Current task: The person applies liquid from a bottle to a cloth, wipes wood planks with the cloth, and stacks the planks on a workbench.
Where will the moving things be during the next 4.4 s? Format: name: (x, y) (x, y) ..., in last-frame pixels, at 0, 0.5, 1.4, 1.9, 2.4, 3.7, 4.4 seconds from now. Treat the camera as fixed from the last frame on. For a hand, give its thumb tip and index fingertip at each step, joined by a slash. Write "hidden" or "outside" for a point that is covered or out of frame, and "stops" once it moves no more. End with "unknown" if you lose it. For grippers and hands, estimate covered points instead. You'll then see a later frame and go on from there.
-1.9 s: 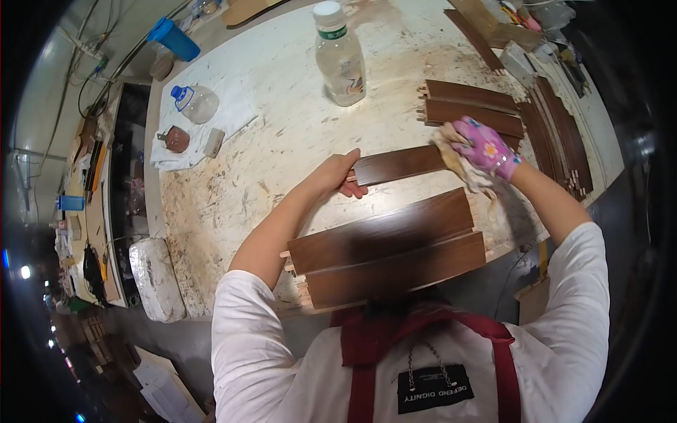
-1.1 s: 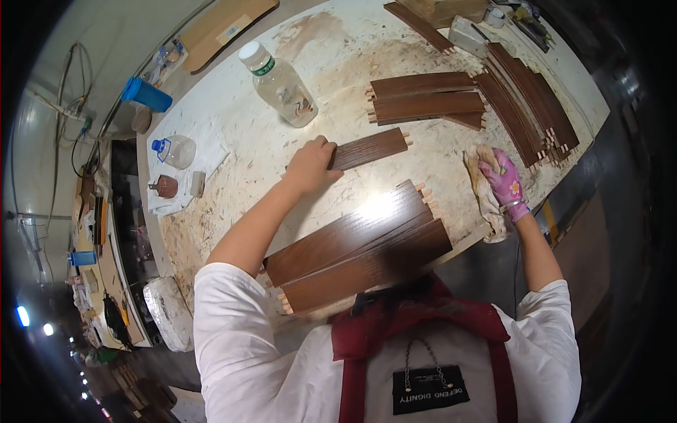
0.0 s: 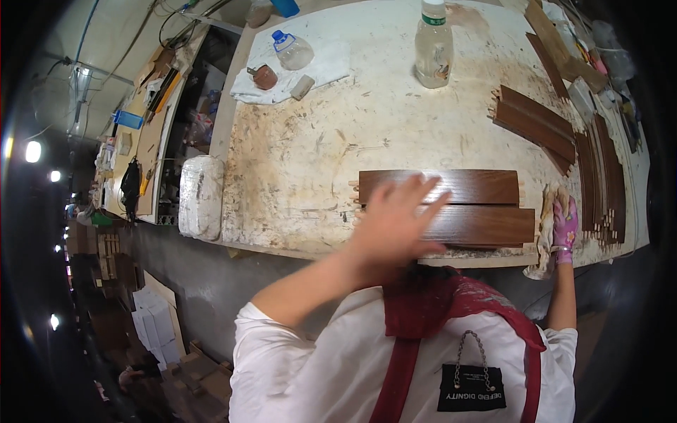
stained beige cloth: (546, 233) (532, 222) (444, 248) (464, 214) (468, 214) (367, 224) (589, 222)
left hand: (437, 238)/(445, 194) (409, 170)/(416, 169) (351, 221)/(306, 169) (436, 192)/(443, 161) (447, 194)/(452, 161) (464, 204)/(462, 168) (481, 250)/(491, 178)
right hand: (555, 203)/(562, 191) (540, 212)/(550, 194) (481, 259)/(475, 224) (475, 225)/(471, 195) (486, 234)/(476, 206) (385, 238)/(379, 222) (612, 207)/(613, 174)

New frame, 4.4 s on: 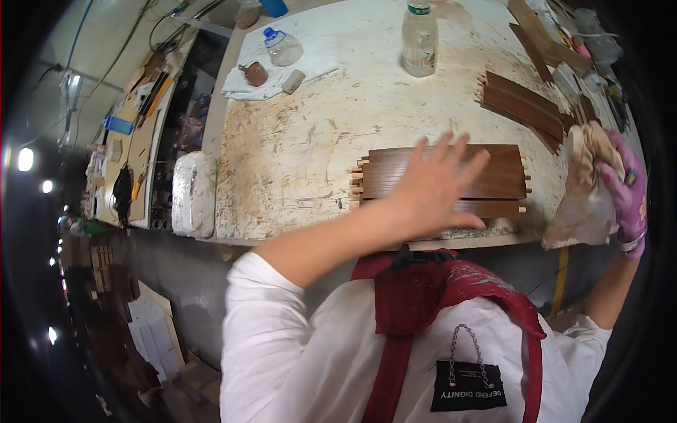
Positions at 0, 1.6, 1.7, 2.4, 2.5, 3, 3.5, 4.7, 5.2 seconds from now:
stained beige cloth: (582, 185) (366, 182) (379, 182) (512, 94) (534, 113) (529, 161) (555, 175) (527, 142) (440, 103)
brown wood plank: (521, 110) (521, 110) (521, 110) (521, 110) (521, 110) (521, 110) (523, 113) (476, 123) (432, 133)
left hand: (479, 222)/(480, 151) (463, 212)/(473, 177) (462, 213)/(472, 178) (461, 234)/(466, 176) (446, 230)/(447, 161) (367, 166)/(368, 142) (481, 117)/(481, 89) (429, 133)/(432, 102) (418, 112)/(422, 127)
right hand: (602, 166)/(599, 137) (392, 186)/(366, 176) (405, 185)/(379, 174) (523, 79)/(513, 55) (548, 92)/(543, 73) (541, 166)/(553, 154) (579, 164)/(578, 158) (528, 156)/(528, 144) (456, 115)/(448, 99)

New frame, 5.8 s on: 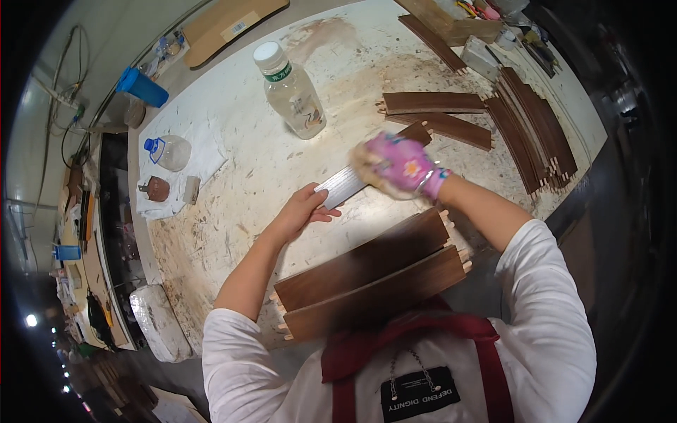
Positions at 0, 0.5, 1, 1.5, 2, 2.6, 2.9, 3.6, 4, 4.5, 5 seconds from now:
stained beige cloth: (368, 167) (476, 180) (466, 192) (463, 190) (462, 184) (463, 178) (466, 181) (446, 118) (444, 132) (465, 131) (438, 129)
brown wood plank: (358, 177) (364, 177) (359, 161) (357, 243) (363, 260) stops
brown wood plank: (453, 128) (453, 128) (453, 128) (453, 128) (453, 128) (443, 124) (421, 131) (392, 163) (390, 164) (403, 162) (384, 165)
left hand: (327, 189)/(332, 194) (313, 206)/(308, 199) (325, 199)/(315, 187) (345, 286)/(330, 231) (365, 249)/(371, 203) (423, 146)/(429, 113) (396, 153)/(398, 122) (353, 195)/(350, 156) (350, 196)/(340, 150) (349, 188)/(350, 169) (330, 182)/(346, 194)
right hand: (381, 161)/(381, 151) (476, 147)/(480, 136) (467, 163)/(470, 153) (466, 161)/(470, 152) (464, 164)/(471, 153) (468, 166)/(469, 157) (475, 159)/(478, 151) (447, 118)/(450, 114) (437, 130)/(439, 125) (460, 110)/(462, 108) (429, 128)/(431, 122)

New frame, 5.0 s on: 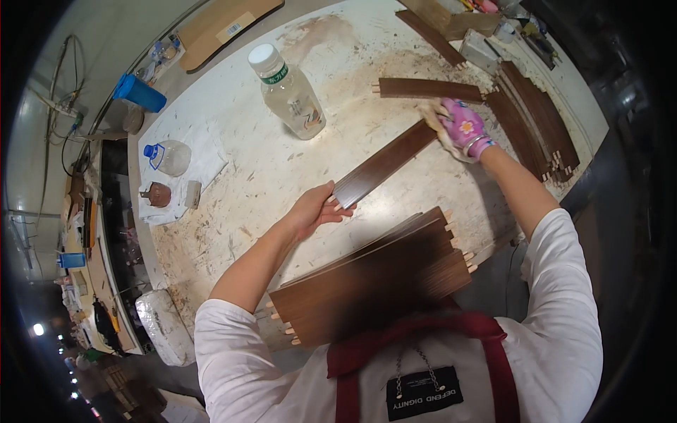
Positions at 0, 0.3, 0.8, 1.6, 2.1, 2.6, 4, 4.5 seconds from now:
stained beige cloth: (439, 125) (389, 148) (448, 129) (456, 141) (452, 138) (453, 137) (454, 125) (484, 121)
brown wood plank: (385, 163) (376, 171) (379, 166) (395, 146) (373, 154) (393, 285) (373, 300) (373, 300)
brown wood plank: (429, 89) (429, 89) (429, 89) (429, 89) (429, 89) (429, 89) (394, 157) (396, 157)
left hand: (330, 182)/(347, 194) (328, 185)/(343, 197) (323, 187)/(333, 200) (397, 161)/(412, 146) (355, 173)/(360, 136) (376, 325)/(382, 272) (350, 197)/(344, 171) (354, 189)/(348, 165)
right hand: (429, 124)/(432, 118) (395, 157)/(393, 149) (449, 128)/(451, 120) (461, 137)/(467, 127) (458, 131)/(465, 121) (459, 128)/(466, 117) (441, 113)/(446, 113) (482, 110)/(485, 100)

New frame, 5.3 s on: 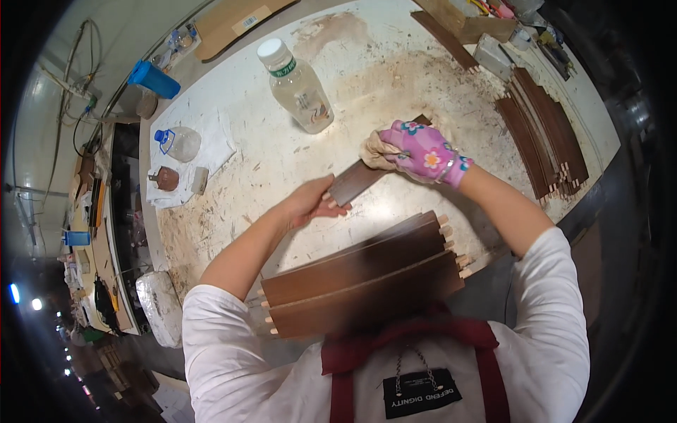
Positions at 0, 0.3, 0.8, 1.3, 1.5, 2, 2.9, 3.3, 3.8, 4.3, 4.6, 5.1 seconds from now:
stained beige cloth: (376, 151) (431, 118) (455, 133) (491, 202) (506, 206) (500, 223) (503, 255) (501, 255) (500, 202) (363, 192) (425, 161) (487, 166)
brown wood plank: (365, 174) (386, 153) (388, 155) (373, 150) (358, 179) (362, 242) hidden hidden (362, 255) stops
brown wood plank: hidden hidden hidden hidden hidden (561, 151) (566, 125) (536, 125) (400, 152) (420, 149) (383, 163) (398, 156)
left hand: (332, 174)/(346, 188) (337, 163)/(351, 178) (340, 161)/(340, 180) (354, 179)/(342, 149) (319, 229)/(310, 179) (331, 294)/(315, 230) (513, 103)/(542, 95) (505, 105)/(521, 98) (369, 182)/(361, 145) (339, 196)/(334, 171) (340, 191)/(336, 169) (346, 184)/(346, 154)
right hand: (399, 137)/(402, 135) (432, 113)/(431, 97) (450, 129)/(449, 111) (495, 190)/(495, 170) (509, 192)/(512, 176) (512, 210)/(516, 193) (526, 243)/(531, 230) (518, 246)/(522, 233) (509, 173)/(513, 151) (364, 184)/(353, 167) (419, 160)/(418, 148) (483, 122)/(486, 110)

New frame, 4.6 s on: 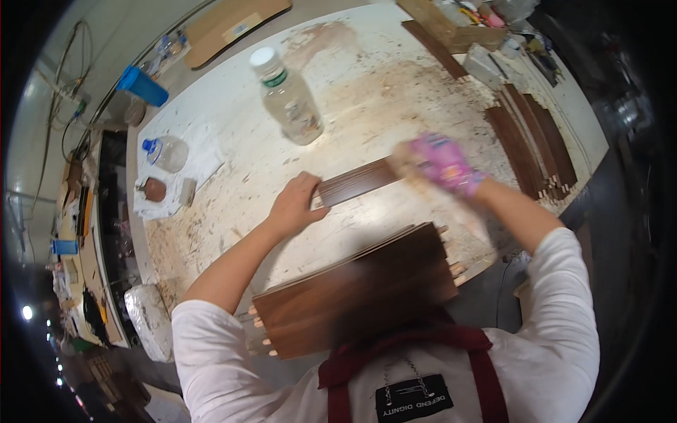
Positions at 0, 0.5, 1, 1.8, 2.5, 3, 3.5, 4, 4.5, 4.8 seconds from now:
stained beige cloth: (413, 174) (474, 176) (400, 154) (447, 148) (488, 175) stops
brown wood plank: (362, 309) (362, 309) (362, 309) (362, 309) (362, 309) (362, 309) (362, 309) (273, 298) (260, 297) (260, 297)
brown wood plank: (370, 178) (385, 170) (359, 163) (375, 161) (352, 238) (354, 228) (354, 228) (273, 244) (245, 262) (245, 262)
stack of brown wood planks: (355, 292) (355, 292) (355, 292) (355, 292) (355, 292) (355, 292) (356, 257) (284, 262) (265, 273) (265, 273)
left hand: (327, 208)/(323, 185) (333, 200)/(332, 170) (321, 185)/(340, 197) (327, 195)/(333, 188) (281, 322)/(254, 258) (284, 359)/(299, 350) (371, 294)/(385, 281) (291, 286)/(305, 270) (325, 313)/(337, 306) (430, 249)/(434, 255)
right hand: (406, 173)/(405, 161) (470, 132)/(473, 120) (395, 138)/(397, 139) (456, 136)/(459, 121) (429, 278)/(400, 212) (396, 214)/(361, 177) (358, 235)/(358, 242) (282, 239)/(287, 244) (355, 158)/(347, 142) (471, 184)/(479, 151)

